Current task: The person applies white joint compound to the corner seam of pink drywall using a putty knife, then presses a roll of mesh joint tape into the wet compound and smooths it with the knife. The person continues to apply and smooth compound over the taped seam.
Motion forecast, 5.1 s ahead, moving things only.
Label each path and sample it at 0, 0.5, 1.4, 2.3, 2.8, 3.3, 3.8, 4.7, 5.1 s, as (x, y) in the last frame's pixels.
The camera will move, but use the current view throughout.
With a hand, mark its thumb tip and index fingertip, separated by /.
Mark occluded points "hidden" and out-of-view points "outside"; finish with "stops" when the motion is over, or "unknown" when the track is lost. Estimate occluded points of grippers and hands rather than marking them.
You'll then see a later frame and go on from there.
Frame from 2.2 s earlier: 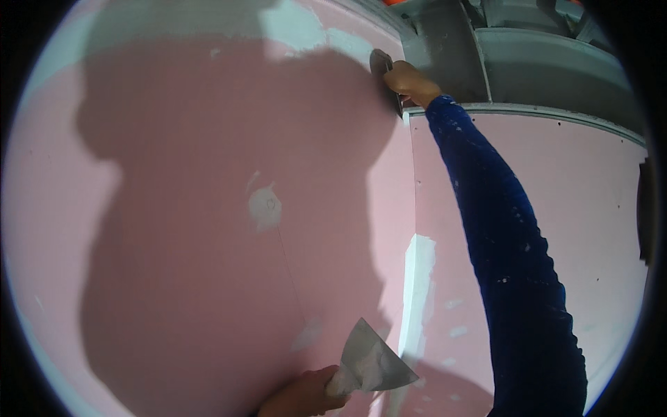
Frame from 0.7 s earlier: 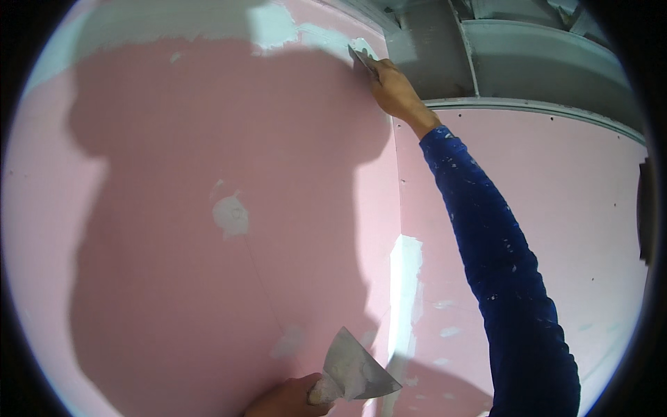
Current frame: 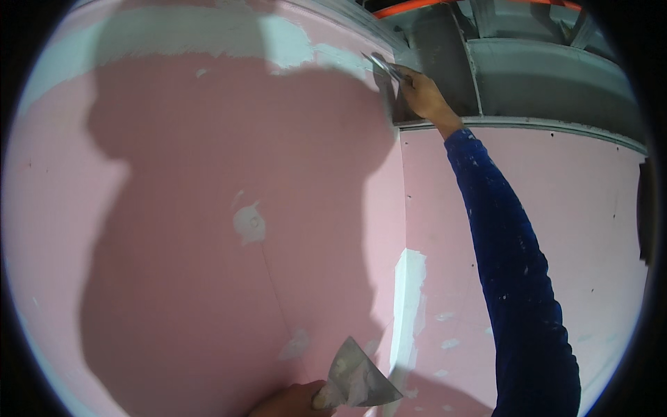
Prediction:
wide putty knife with handle: (354, 381) (357, 382) (369, 383) (365, 384) (368, 384) (369, 384) (370, 388) (391, 411) (396, 409)
dark rectangular scraper blade: (384, 68) (403, 57) (360, 65) (378, 76) (328, 48) (340, 84) (393, 226) (429, 409) (465, 373)
left hand: (330, 410)/(333, 390) (331, 412)/(333, 388) (340, 413)/(344, 391) (341, 416)/(344, 391) (342, 416)/(346, 389) (341, 416)/(339, 394) outside/(346, 396) outside/(379, 414) outside
right hand: (402, 84)/(392, 70) (405, 64)/(402, 56) (359, 47)/(369, 49) (370, 64)/(365, 61) (354, 66)/(339, 42) (363, 100)/(348, 75) (315, 54)/(322, 53) outside/(422, 404) (479, 371)/(475, 364)

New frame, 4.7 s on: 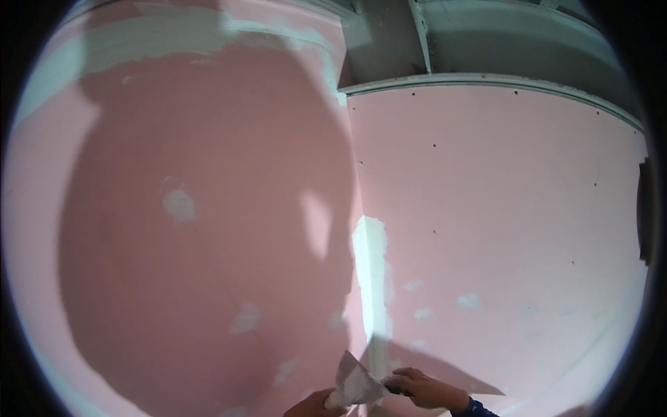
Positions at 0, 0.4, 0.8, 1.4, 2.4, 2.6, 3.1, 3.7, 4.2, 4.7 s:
wide putty knife with handle: (354, 386) (358, 384) (374, 374) (394, 397) (394, 361) (384, 352) (375, 345) (387, 341) (407, 363) (405, 355)
dark rectangular scraper blade: (392, 386) (430, 350) (433, 368) (438, 364) (456, 367) (462, 368) (440, 398) (464, 381) (467, 348) (454, 353)
left hand: (342, 406)/(343, 388) (353, 408)/(350, 393) (363, 405)/(356, 387) outside/(382, 396) (376, 391)/(383, 375) (369, 381)/(372, 374) (360, 361)/(365, 359) (370, 364)/(372, 352) (377, 382)/(382, 365) (379, 375)/(384, 355)
right hand: (398, 395)/(384, 380) (445, 350)/(442, 342) (440, 362)/(434, 359) (447, 366)/(438, 363) (462, 375)/(459, 362) (471, 372)/(469, 360) (452, 391)/(449, 383) (476, 376)/(474, 367) (455, 382)/(435, 367) (453, 380)/(428, 375)

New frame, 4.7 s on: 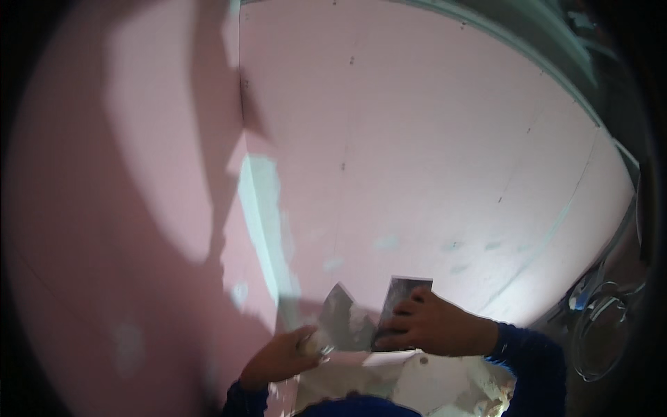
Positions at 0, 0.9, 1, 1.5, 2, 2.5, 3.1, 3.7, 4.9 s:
wide putty knife with handle: (342, 323) (319, 305) (323, 306) (312, 313) (315, 301) (317, 302) (318, 302) (319, 299) (297, 296)
dark rectangular scraper blade: (403, 311) (414, 244) (368, 279) (389, 286) outside outside outside (480, 148) (447, 38)
left hand: (324, 357)/(315, 329) (304, 337)/(302, 328) (308, 339)/(306, 324) (304, 344)/(297, 327) (302, 343)/(297, 321) (303, 344)/(297, 325) (308, 344)/(297, 327) (312, 346)/(299, 326) (290, 335)/(287, 321)
right hand: (413, 339)/(384, 342) (430, 252)/(419, 241) (396, 294)/(378, 285) (400, 294)/(386, 278) outside outside outside (486, 178)/(474, 162) (440, 50)/(430, 16)

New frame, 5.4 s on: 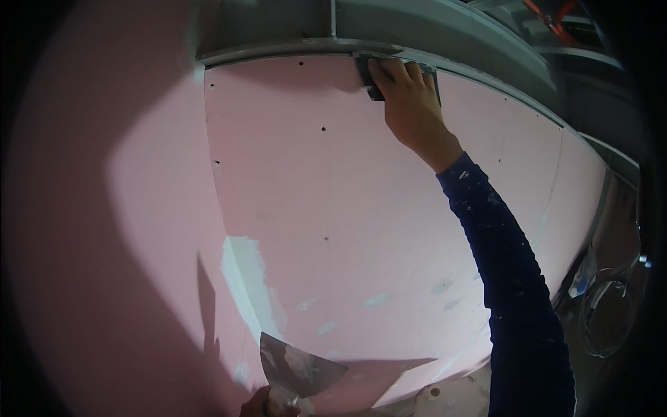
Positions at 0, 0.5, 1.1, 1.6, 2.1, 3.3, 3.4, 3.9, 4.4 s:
wide putty knife with handle: (294, 372) (297, 368) (304, 369) (259, 349) (275, 353) (281, 355) (280, 354) (282, 351) (293, 347)
dark rectangular scraper blade: (397, 79) (398, 82) (347, 340) (374, 319) (400, 137) (311, 94) (312, 120) (307, 90) (316, 332)
left hand: (296, 405)/(286, 395) (294, 404)/(285, 391) (302, 410)/(288, 387) (268, 388)/(258, 375) (272, 385)/(272, 376) (274, 388)/(269, 377) (274, 383)/(268, 371) (278, 383)/(271, 369) (281, 382)/(277, 366)
right hand: (390, 92)/(378, 62) (391, 94)/(371, 65) (365, 370)/(327, 373) (399, 313)/(373, 312) (401, 144)/(386, 132) (301, 111)/(283, 88) (301, 126)/(282, 102) (291, 110)/(280, 89) (333, 342)/(299, 329)

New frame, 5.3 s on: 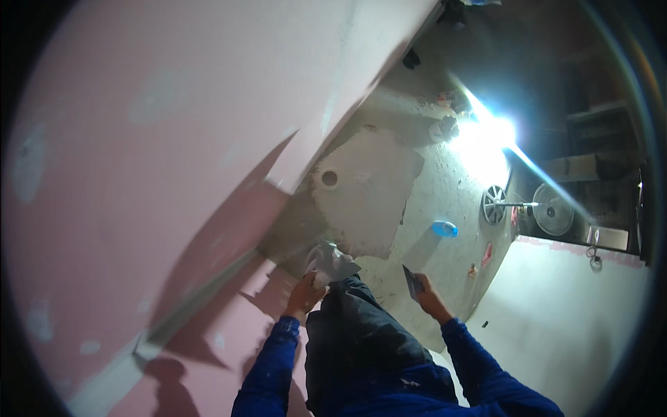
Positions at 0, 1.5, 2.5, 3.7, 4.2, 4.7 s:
dark rectangular scraper blade: (412, 283) (342, 268) hidden hidden hidden hidden
roll of white mesh joint tape: (329, 178) (266, 265) (221, 411) hidden hidden hidden
left hand: (329, 288)/(318, 272) (225, 275)/(245, 256) outside unknown
right hand: (416, 293)/(411, 276) (343, 259)/(324, 242) (209, 390)/(209, 385) unknown

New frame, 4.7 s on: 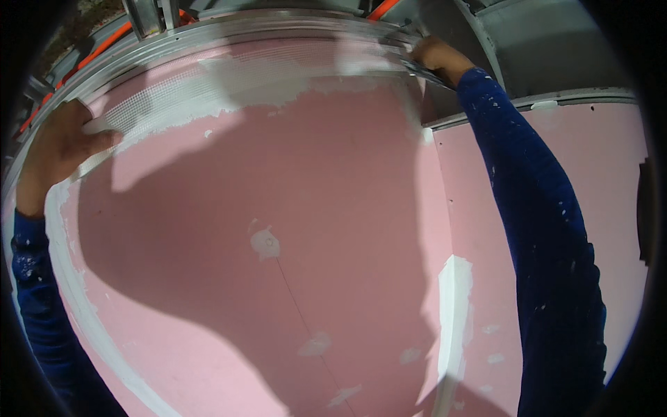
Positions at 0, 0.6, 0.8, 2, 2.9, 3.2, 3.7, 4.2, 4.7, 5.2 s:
dark rectangular scraper blade: (427, 73) (412, 81) (407, 80) (402, 116) (467, 395) (437, 399) (427, 77) (430, 83) (353, 81) (337, 84)
roll of white mesh joint tape: (94, 141) (122, 86) (127, 87) hidden hidden hidden hidden hidden hidden hidden
left hand: (121, 132)/(87, 123) (144, 73)/(115, 68) (142, 73)/(121, 66) (156, 96)/(133, 82) (148, 98)/(130, 79) (143, 96)/(127, 76) (150, 92)/(133, 75) (148, 92)/(133, 75) (144, 83)/(129, 63) (147, 95)/(133, 70)
right hand: (404, 61)/(405, 58) (405, 72)/(414, 70) (401, 73)/(411, 70) (377, 80)/(379, 64) (450, 358)/(436, 369) (444, 377)/(436, 377) (434, 69)/(434, 69) (444, 88)/(440, 82) (354, 65)/(350, 61) (339, 66)/(338, 63)

